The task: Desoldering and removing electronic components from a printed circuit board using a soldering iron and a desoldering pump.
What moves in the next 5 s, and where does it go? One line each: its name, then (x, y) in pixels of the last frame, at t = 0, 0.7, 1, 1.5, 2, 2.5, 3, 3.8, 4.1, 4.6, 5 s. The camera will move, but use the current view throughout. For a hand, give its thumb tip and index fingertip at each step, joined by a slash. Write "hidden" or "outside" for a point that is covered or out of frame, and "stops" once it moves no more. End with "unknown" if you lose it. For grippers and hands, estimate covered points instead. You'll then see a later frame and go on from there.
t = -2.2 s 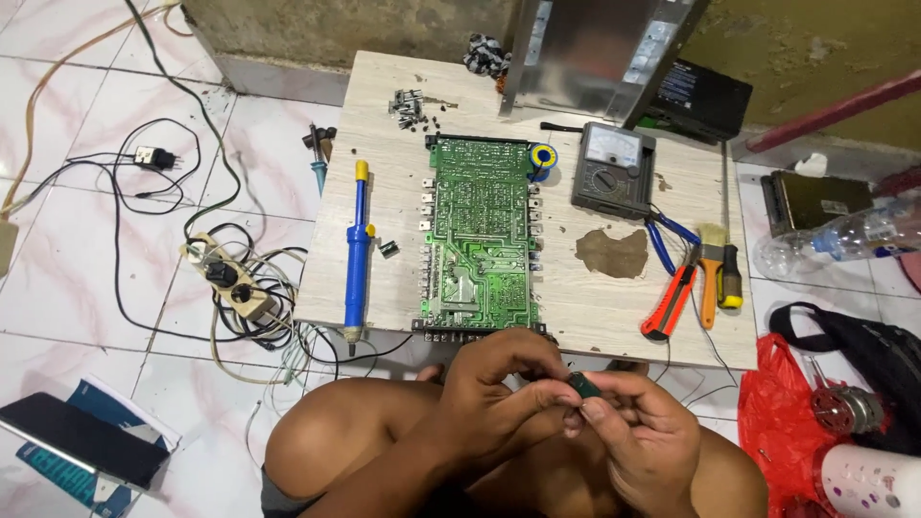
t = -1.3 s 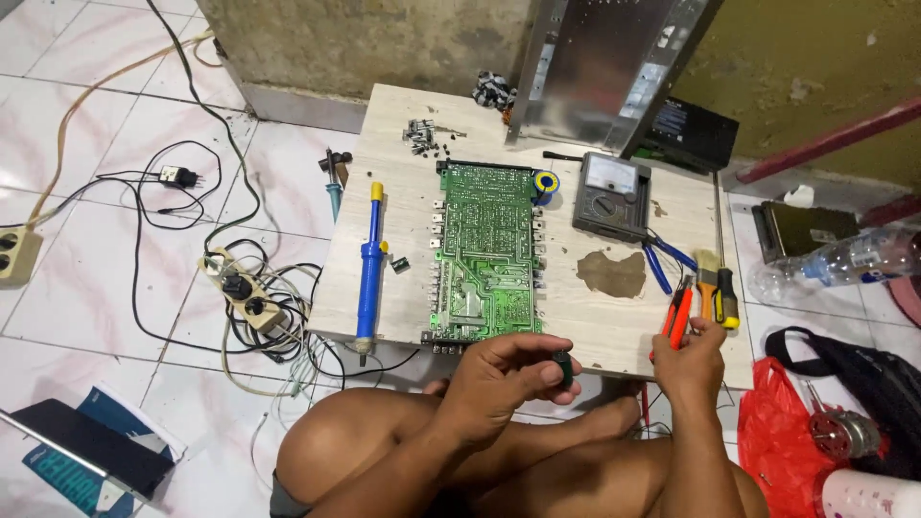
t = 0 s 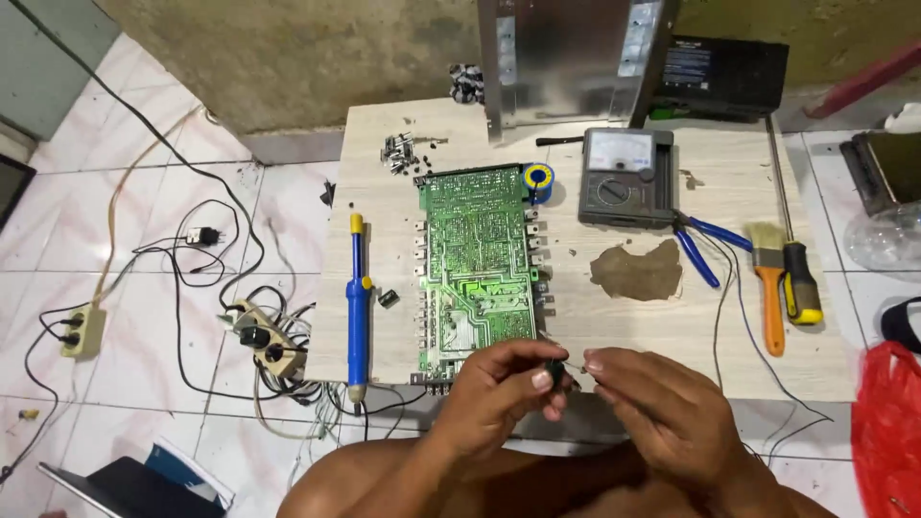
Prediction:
red utility knife: (612, 386) (619, 387) (617, 389) (655, 392) (657, 399) (673, 402) (657, 391) (669, 400) (671, 406) (632, 400) (655, 399)
right hand: (606, 396)/(595, 367) (607, 400)/(588, 369) (597, 396)/(588, 365) (627, 409)/(617, 378) (617, 415)/(596, 383) (610, 407)/(593, 377) (621, 408)/(607, 378) (613, 414)/(595, 384) (608, 407)/(592, 379) (608, 414)/(598, 387) (605, 413)/(595, 388)

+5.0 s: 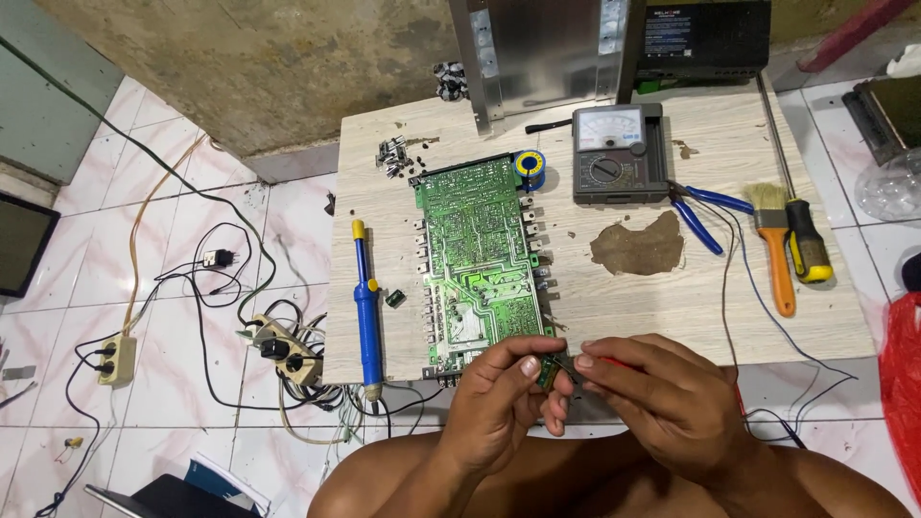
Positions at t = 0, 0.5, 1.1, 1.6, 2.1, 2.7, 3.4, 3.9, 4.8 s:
small dark green capacitor: (547, 371) (546, 368) (549, 366) (546, 366) (541, 353) (542, 351) (543, 352) stops
red utility knife: (619, 366) (620, 364) (643, 351) (597, 369) (637, 377) (637, 367) (601, 364) (599, 364) (642, 369)
left hand: (533, 360)/(556, 341) (534, 365)/(551, 338) (536, 361)/(537, 322) (534, 367)/(536, 348) (533, 358)/(547, 329) (535, 355)/(543, 333) (539, 363)/(543, 335) (547, 366)/(552, 333) (550, 370)/(554, 341)
right hand: (597, 392)/(582, 368) (607, 395)/(583, 366) (608, 352)/(601, 335) (597, 388)/(590, 362) (598, 382)/(595, 342) (601, 371)/(597, 330) (592, 385)/(572, 358) stops

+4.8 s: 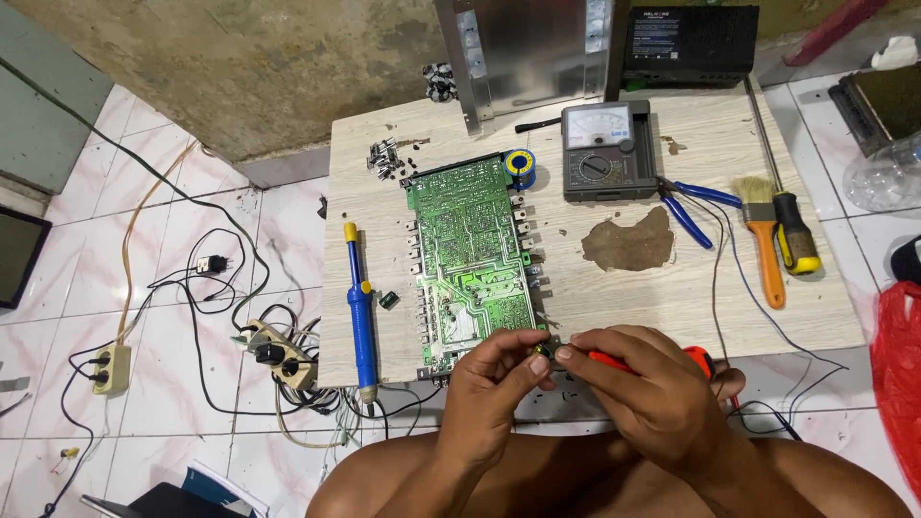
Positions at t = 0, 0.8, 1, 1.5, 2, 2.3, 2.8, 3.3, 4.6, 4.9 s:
red utility knife: (633, 363) (611, 359) (612, 359) (631, 362) (613, 313) (591, 354) (633, 362) (596, 357) (595, 352) (601, 321)
left hand: (544, 366)/(547, 337) (540, 367)/(535, 327) (541, 369)/(536, 328) (543, 367)/(537, 328) (536, 360)/(538, 325) (535, 360)/(541, 330) (533, 358)/(541, 330) (526, 353)/(542, 329) (526, 346)/(548, 325) (524, 346)/(548, 325)
right hand: (584, 385)/(562, 356) (585, 384)/(562, 360) (586, 384)/(562, 362) (583, 382)/(561, 356) (609, 339)/(602, 317) (586, 379)/(569, 356) (586, 378)/(566, 354) (592, 378)/(579, 360) (590, 371)/(574, 346) (604, 345)/(597, 324)

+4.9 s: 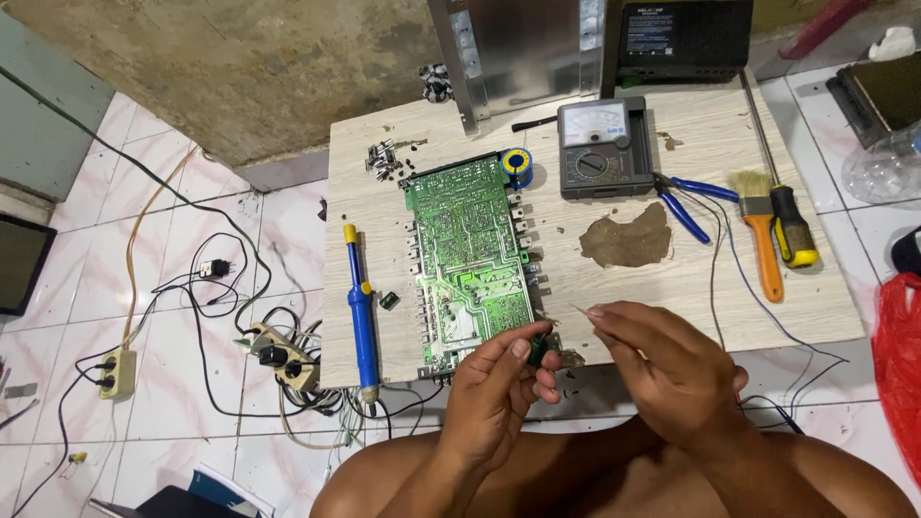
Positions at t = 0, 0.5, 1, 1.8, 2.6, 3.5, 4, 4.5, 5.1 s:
small dark green capacitor: (537, 350) (540, 353) (538, 355) (542, 356) (542, 361) (533, 355) (536, 360) (531, 329) (544, 341)
red utility knife: (597, 319) (589, 350) (592, 343) (633, 357) (615, 359) (613, 354) (603, 322) (697, 289) (666, 268)
left hand: (521, 345)/(545, 324) (528, 349)/(548, 327) (524, 350)/(546, 324) (527, 356)/(549, 335) (527, 355)/(553, 335) (515, 344)/(548, 323) (518, 347)/(552, 328) (522, 336)/(525, 314) (540, 347)/(527, 328)
right hand: (600, 343)/(592, 323) (586, 374)/(572, 349) (590, 369)/(576, 348) (600, 389)/(567, 359) (597, 387)/(574, 364) (594, 379)/(579, 360) (611, 347)/(598, 323) (620, 280)/(620, 264) (596, 290)/(593, 266)

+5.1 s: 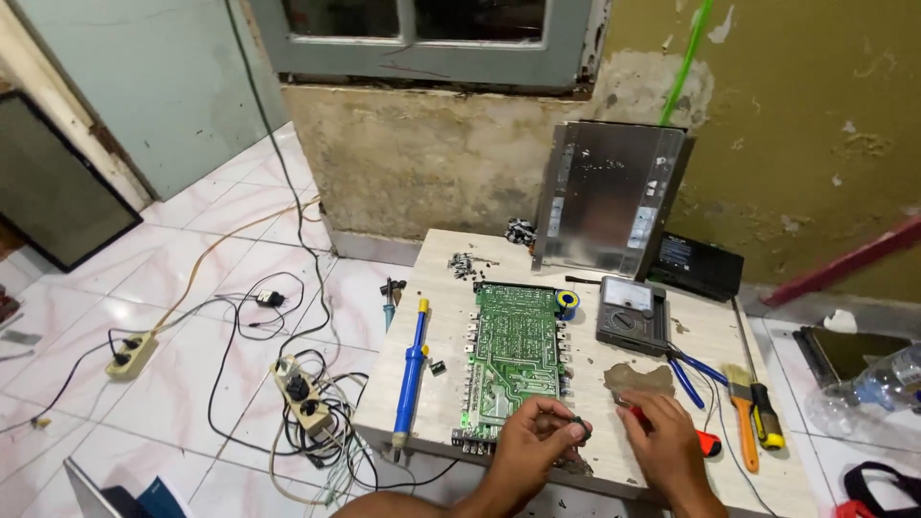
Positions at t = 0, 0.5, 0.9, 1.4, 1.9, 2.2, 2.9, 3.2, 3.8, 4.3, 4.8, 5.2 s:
small dark green capacitor: (581, 429) (600, 464) (594, 477) (569, 480) (598, 409) (666, 397) (713, 383) (708, 381) (642, 397) (603, 443) (514, 456) (519, 451)
large printed circuit board: (514, 363) (514, 363) (514, 363) (514, 363) (524, 372) (510, 357) (489, 331) (467, 307) (421, 325) (532, 331) (554, 367) (558, 369)
left hand: (578, 431)/(569, 416) (582, 466)/(579, 455) (576, 469)/(577, 461) (555, 469)/(560, 464) (516, 464)/(522, 443) (522, 462)/(528, 437) (503, 418)/(499, 392) (470, 375)/(461, 352) (365, 380)/(372, 369) (388, 397)/(409, 379) (445, 433)/(453, 394) (446, 434)/(453, 403)
right hand: (620, 418)/(620, 400) (598, 481)/(596, 452) (589, 491)/(590, 473) (568, 497)/(568, 479) (587, 420)/(592, 401) (652, 404)/(662, 387) (700, 389)/(708, 374) (695, 388)/(702, 371) (636, 412)/(643, 390) (599, 456)/(605, 433) (519, 474)/(527, 449) (521, 470)/(531, 446)

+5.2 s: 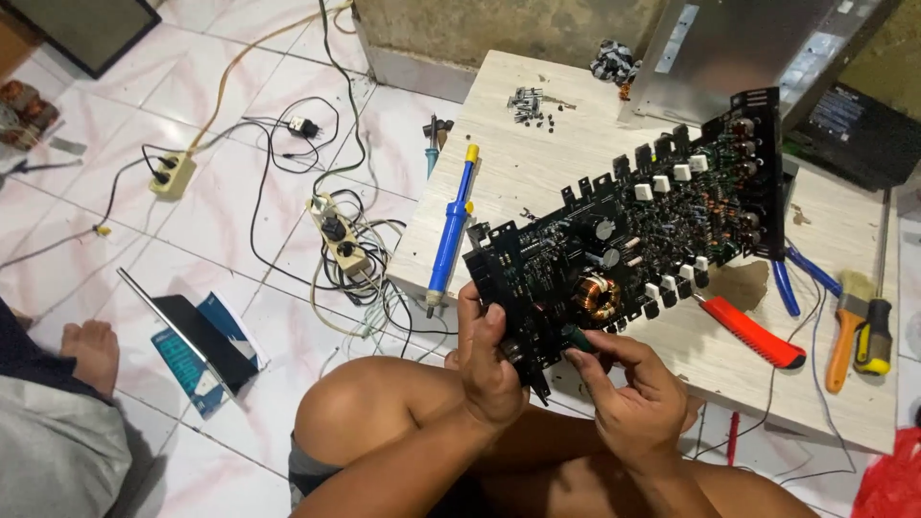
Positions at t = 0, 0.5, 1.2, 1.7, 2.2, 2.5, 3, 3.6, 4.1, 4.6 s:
small dark green capacitor: (577, 340) (554, 344) (543, 344) (542, 349) (543, 350) (534, 341) (528, 315) (548, 307) (578, 324) (594, 339)
large printed circuit board: (633, 242) (611, 254) (594, 259) (599, 262) (605, 265) (596, 274) (593, 261) (564, 257) (588, 266) (600, 271)
left hand: (494, 315)/(505, 278) (484, 330)/(486, 288) (490, 335)/(487, 290) (499, 341)/(493, 297) (505, 343)/(498, 298) (486, 324)/(494, 291) (465, 306)/(481, 296) (494, 325)/(494, 313) (528, 343)/(524, 354) (585, 404)/(610, 355)
right hand: (576, 359)/(594, 337) (555, 365)/(569, 343) (550, 363)/(561, 343) (544, 365)/(554, 347) (544, 363)/(552, 344) (537, 356)/(543, 331) (676, 340)/(693, 332) (610, 320)/(613, 288) (630, 329)/(635, 294) (643, 333)/(644, 295)

